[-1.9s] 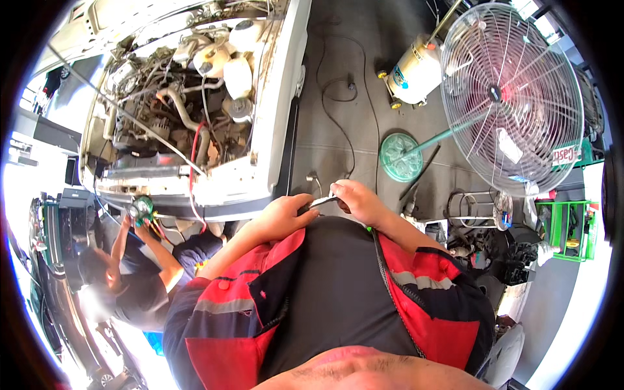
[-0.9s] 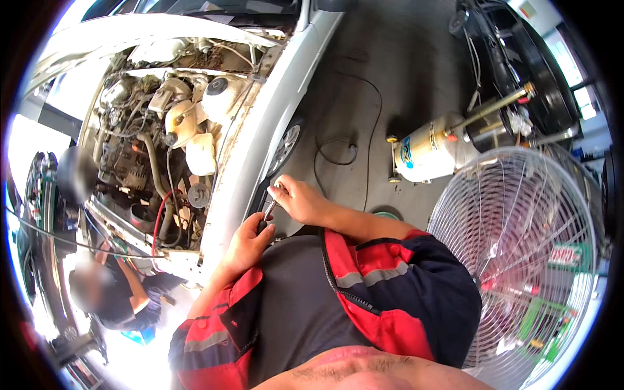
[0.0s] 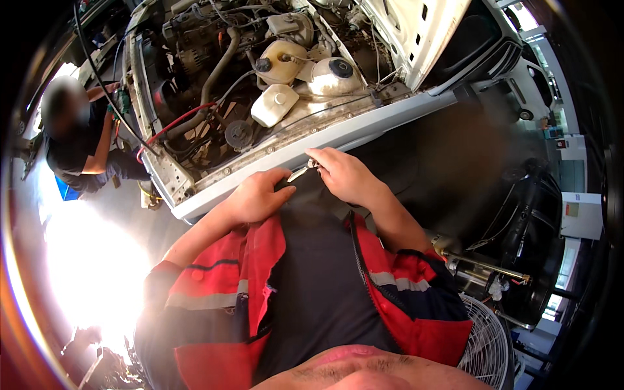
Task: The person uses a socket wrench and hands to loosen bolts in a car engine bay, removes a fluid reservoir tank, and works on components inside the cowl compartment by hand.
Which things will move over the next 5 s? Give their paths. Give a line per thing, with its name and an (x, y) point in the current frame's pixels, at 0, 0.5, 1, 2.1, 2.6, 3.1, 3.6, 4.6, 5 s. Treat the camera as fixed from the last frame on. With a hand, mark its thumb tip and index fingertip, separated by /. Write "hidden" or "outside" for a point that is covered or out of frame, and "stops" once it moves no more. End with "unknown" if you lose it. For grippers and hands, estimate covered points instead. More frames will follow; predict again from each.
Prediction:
green-handled ratchet socket wrench: (293, 176) (260, 98) (324, 12) (339, 2) outside outside outside hidden hidden
left hand: (293, 189)/(288, 181) (254, 109)/(259, 100) (302, 47)/(300, 48) (339, 36)/(339, 35) stops
right hand: (322, 168)/(311, 151) (288, 87)/(274, 75) (341, 9)/(338, 2) (346, 1)/outside (344, 0)/outside outside outside outside outside

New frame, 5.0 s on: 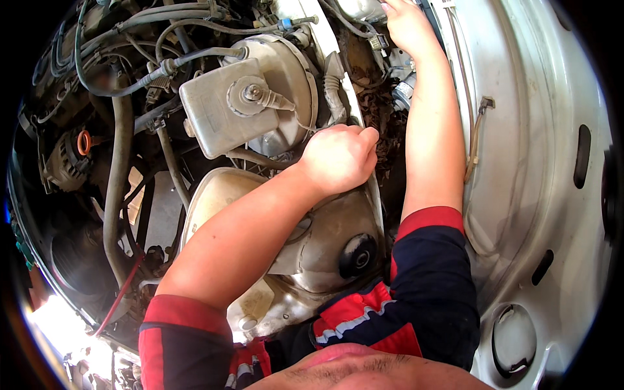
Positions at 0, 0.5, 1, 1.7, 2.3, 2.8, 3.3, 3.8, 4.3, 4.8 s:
green-handled ratchet socket wrench: hidden outside (396, 7) hidden hidden hidden hidden hidden hidden hidden
left hand: (370, 150)/(365, 145) (369, 150)/(365, 144) (369, 151)/(365, 147) (395, 89)/(389, 73) (382, 18)/(378, 15) (364, 19)/(361, 17) (381, 3)/(380, 10) (385, 11)/(380, 16) (378, 17)/(375, 17) (382, 11)/(381, 13)
right hand: outside (390, 0)/(385, 1) (398, 12)/(400, 11) (392, 4)/(392, 5) outside (362, 4)/(358, 6) outside (394, 7)/(390, 9) (388, 3)/(383, 1) (392, 1)/(385, 6)

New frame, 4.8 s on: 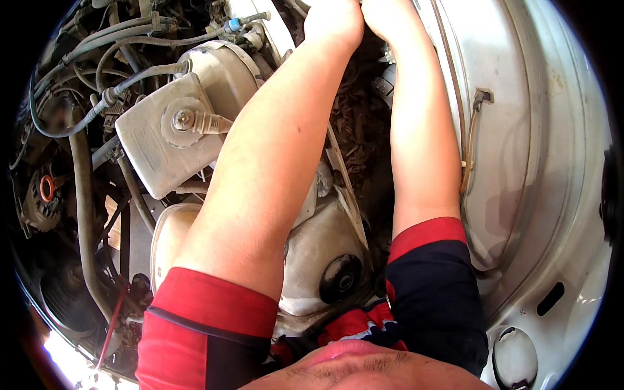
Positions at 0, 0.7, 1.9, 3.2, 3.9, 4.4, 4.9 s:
green-handled ratchet socket wrench: hidden hidden hidden outside outside (334, 11) outside
left hand: outside/(351, 1) outside/(352, 1) (352, 5)/(350, 5) (342, 210)/(341, 203) (333, 195)/(327, 189) (336, 197)/(330, 190) (328, 200)/(329, 189)
right hand: outside outside outside outside outside (344, 1)/outside outside/(352, 1)

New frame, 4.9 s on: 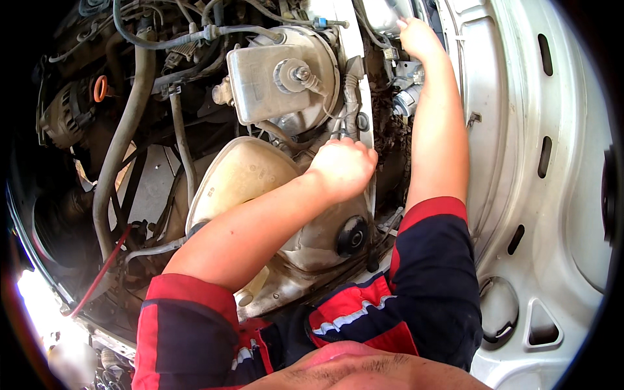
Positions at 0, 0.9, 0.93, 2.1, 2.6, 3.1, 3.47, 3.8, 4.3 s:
green-handled ratchet socket wrench: (398, 13) hidden hidden (420, 18) (405, 16) (412, 15) (424, 16) (386, 42) (389, 53)
right hand: (397, 20)/(400, 28) (411, 23)/(412, 25) (416, 25)/(418, 27) (407, 23)/(412, 30) (404, 24)/(408, 24) (406, 30)/(401, 35) (407, 24)/(412, 33) (388, 28)/(395, 29) (388, 28)/(397, 28)

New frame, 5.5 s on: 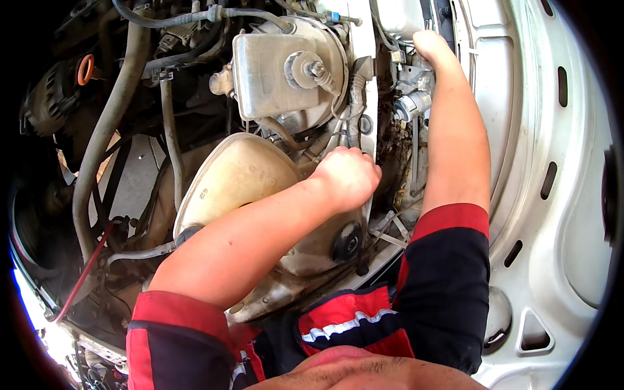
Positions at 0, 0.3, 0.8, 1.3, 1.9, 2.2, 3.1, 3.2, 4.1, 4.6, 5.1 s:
green-handled ratchet socket wrench: (429, 24) (430, 21) (434, 22) (419, 19) (400, 62) (415, 19) (411, 30) (401, 69) (395, 58) (407, 30) (413, 30)
right hand: (416, 45)/(414, 53) (417, 35)/(417, 40) (422, 38)/(418, 46) (414, 35)/(414, 38) (413, 41)/(409, 35) (418, 40)/(417, 42) (410, 39)/(415, 50) (404, 42)/(410, 44) (404, 42)/(411, 45) stops

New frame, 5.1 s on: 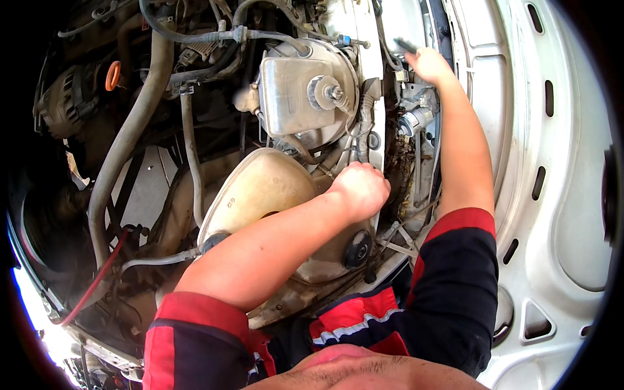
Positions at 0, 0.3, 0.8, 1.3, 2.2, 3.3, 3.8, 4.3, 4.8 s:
green-handled ratchet socket wrench: (409, 48) (401, 49) (417, 35) (422, 42) (418, 36) (413, 35) (404, 44) (410, 30) (407, 84)

